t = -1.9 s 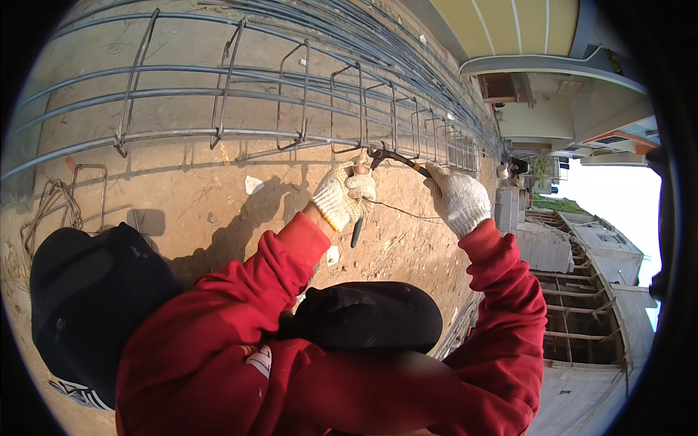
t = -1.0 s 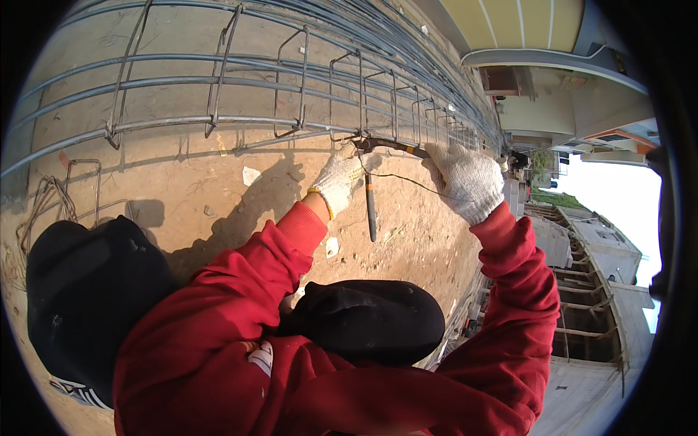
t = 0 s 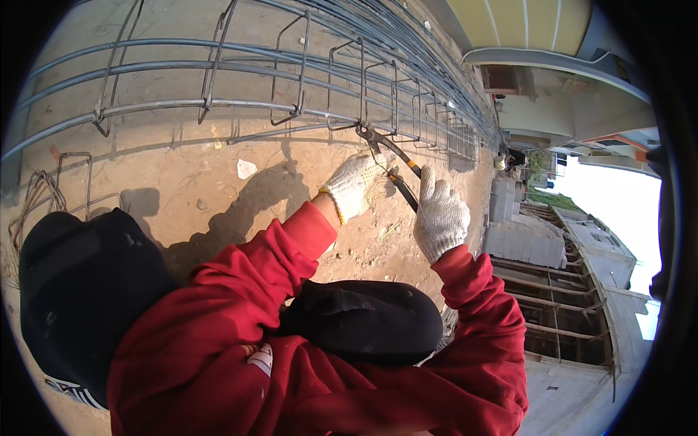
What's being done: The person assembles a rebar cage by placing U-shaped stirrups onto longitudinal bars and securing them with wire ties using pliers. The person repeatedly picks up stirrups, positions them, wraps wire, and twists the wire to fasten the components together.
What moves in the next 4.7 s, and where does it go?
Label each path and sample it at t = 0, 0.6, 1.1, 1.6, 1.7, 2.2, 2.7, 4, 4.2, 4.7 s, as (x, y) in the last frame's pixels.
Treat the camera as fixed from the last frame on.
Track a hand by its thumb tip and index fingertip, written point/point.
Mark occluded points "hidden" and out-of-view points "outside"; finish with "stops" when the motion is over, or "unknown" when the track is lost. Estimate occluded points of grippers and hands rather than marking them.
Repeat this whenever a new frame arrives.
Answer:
pincer pliers with black and orange handles: (393, 161) (395, 174) (400, 163) (400, 166) (403, 168) (410, 166) (402, 170) (181, 202) (185, 196) (192, 198)
thin tie wire: (393, 174) (424, 176) hidden hidden hidden hidden hidden hidden hidden hidden
left hand: (386, 175)/(393, 165) (393, 141)/(395, 141) (398, 131)/(396, 137) (388, 128)/(398, 127) (388, 127)/(397, 126) (390, 123)/(400, 124) (386, 128)/(393, 133) (135, 220)/(126, 224) (122, 226)/(109, 218) (132, 271)/(120, 266)
right hand: (426, 202)/(433, 167) (413, 236)/(392, 210) (432, 192)/(433, 172) (410, 212)/(428, 202) (412, 218)/(437, 192) (426, 207)/(427, 208) (410, 208)/(402, 219) (229, 220)/(236, 220) (233, 216)/(238, 220) (242, 217)/(244, 223)

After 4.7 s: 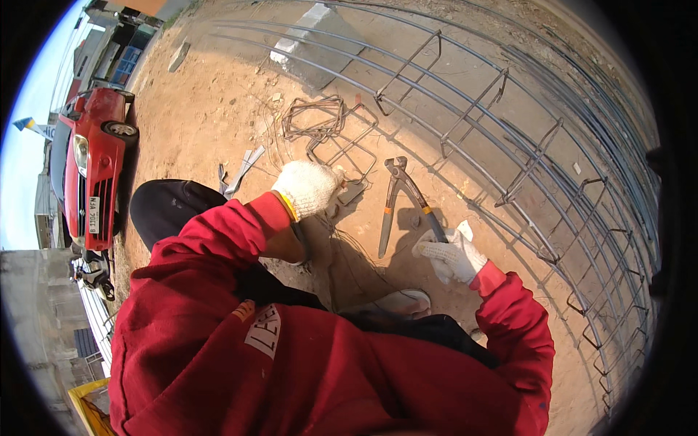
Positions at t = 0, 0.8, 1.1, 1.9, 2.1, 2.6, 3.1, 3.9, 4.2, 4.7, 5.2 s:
pincer pliers with black and orange handles: (406, 198) (439, 169) stops
thin tie wire: hidden hidden hidden (266, 83) (244, 89) (217, 94) hidden hidden hidden hidden hidden
rusty brown rectangular stirrup: hidden hidden hidden (311, 120) (291, 110) (260, 69) (267, 84) (258, 81) (249, 84) (256, 81) (261, 61)
left hand: (335, 193)/(334, 184) (245, 135)/(250, 125) (272, 105)/(280, 100) (292, 85)/(304, 99) (262, 68)/(275, 83) (203, 93)/(207, 90) (252, 91)/(256, 88) (235, 79)/(260, 65) (219, 99)/(232, 92) (225, 90)/(229, 94) (228, 67)/(239, 65)
right hand: (421, 246)/(420, 255) (443, 234)/(460, 235) (379, 186)/(393, 183) (319, 114)/(328, 115) (300, 104)/(308, 102) (271, 63)/(274, 57) (281, 64)/(295, 65) (286, 67)/(301, 72) (264, 82)/(270, 90) (282, 72)/(293, 77) (250, 107)/(261, 88)

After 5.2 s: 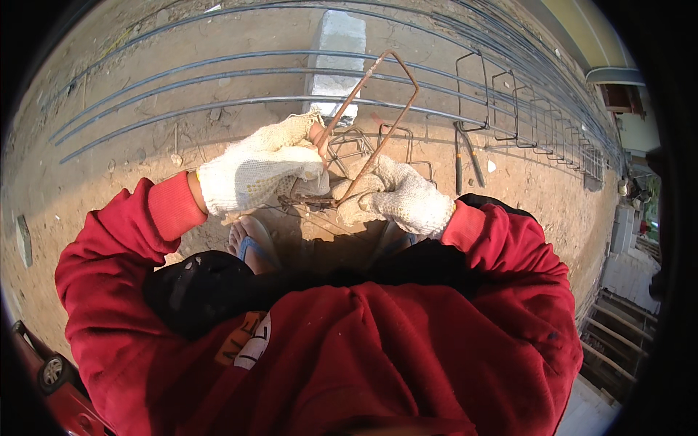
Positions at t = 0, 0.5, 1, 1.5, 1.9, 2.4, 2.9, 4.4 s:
rusty brown rectangular stirrup: (365, 129) (376, 97) (257, 162) (18, 192) (34, 137) (52, 150) (68, 132) (132, 107)
left hand: (321, 164)/(322, 150) (296, 133)/(304, 134) (204, 180)/(242, 185) (26, 200)/(25, 202) (39, 147)/(37, 149) (52, 168)/(49, 164) (71, 149)/(56, 139) (246, 186)/(247, 177)
right hand: (365, 202)/(347, 168) (374, 161)/(367, 151) (342, 135)/(309, 119) (274, 123)/(250, 112) (254, 17)/(260, 8) (254, 21)/(258, 12) (250, 20)/(254, 12) (368, 195)/(380, 194)

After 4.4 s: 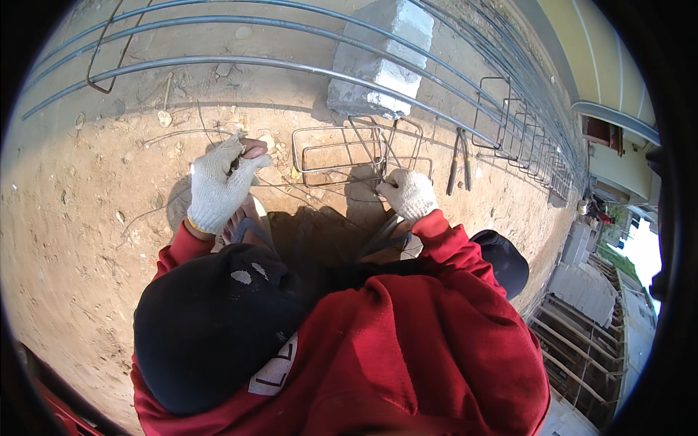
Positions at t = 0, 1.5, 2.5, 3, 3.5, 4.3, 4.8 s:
dark steel rectangular stirrup: (369, 147) hidden (105, 59) (129, 48) (148, 25) stops
dark steel rectangular stirrup: (336, 153) (336, 153) (336, 153) (336, 153) (321, 168) (180, 163) (166, 192)
right hand: (377, 187)/(386, 187) outside outside (389, 160)/(397, 164) (356, 156)/(367, 157) (214, 156)/(211, 150) (228, 162)/(192, 162)

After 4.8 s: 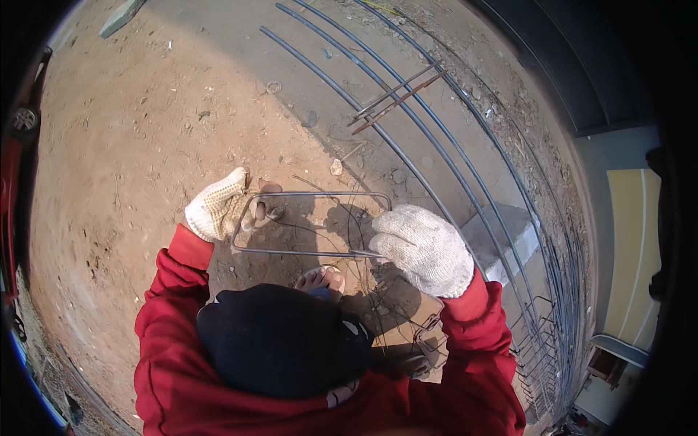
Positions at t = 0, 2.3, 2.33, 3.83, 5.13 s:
dark steel rectangular stirrup: (312, 223) (394, 91) (395, 92) (411, 118) (411, 118)
dark steel rectangular stirrup: hidden hidden hidden (402, 307) (173, 83)
left hand: (233, 165)/(267, 186) (349, 105)/(352, 91) (351, 105)/(355, 91) (321, 194)/(322, 171) (143, 123)/(150, 124)
right hand: (394, 258)/(377, 238) (495, 170)/(508, 175) (495, 168)/(508, 174) (434, 315)/(440, 312) (520, 219)/(542, 201)

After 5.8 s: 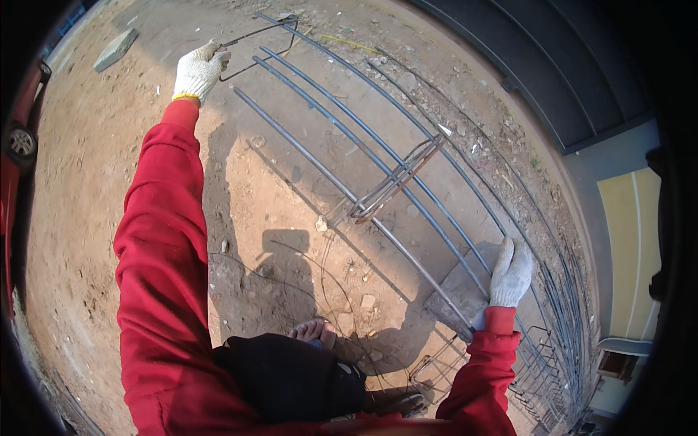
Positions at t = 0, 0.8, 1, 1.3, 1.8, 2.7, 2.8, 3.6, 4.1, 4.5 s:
rusty brown rectangular stirrup: (400, 180) (400, 180) (400, 180) (400, 180) (412, 201) (430, 238) (433, 239) (492, 323) (479, 327) (479, 327)
dark steel rectangular stirrup: (397, 177) (397, 177) (397, 177) (397, 177) (407, 197) (421, 229) (423, 231) (482, 315) (470, 320) (470, 320)
dark steel rectangular stirrup: (392, 174) (392, 174) (392, 174) (392, 174) (401, 192) (415, 223) (416, 225) (478, 314) (465, 317) (465, 317)
dark steel rectangular stirrup: (257, 49) (334, 122) (366, 157) (370, 158) (339, 165) (418, 229) (423, 234) stops
long rebar cage: (534, 365) (534, 365) (534, 365) (534, 365) (536, 366) (539, 369) (538, 381) (538, 374) (531, 375) hidden
left hand: (224, 50)/(224, 52) (291, 146)/(289, 127) (307, 179)/(302, 153) (259, 113)/(309, 98) (298, 82)/(339, 73) (254, 74)/(298, 64) (256, 72)/(292, 61) (258, 73)/(283, 68) (255, 82)/(281, 78) unknown
right hand: (507, 242)/(511, 241) (508, 240)/(510, 240) (508, 241)/(510, 241) (505, 242)/(509, 241) (372, 152)/(395, 126) (431, 199)/(479, 173) (441, 209)/(489, 183) (518, 308)/(533, 285) (467, 403)/(461, 404) (503, 352)/(492, 350)

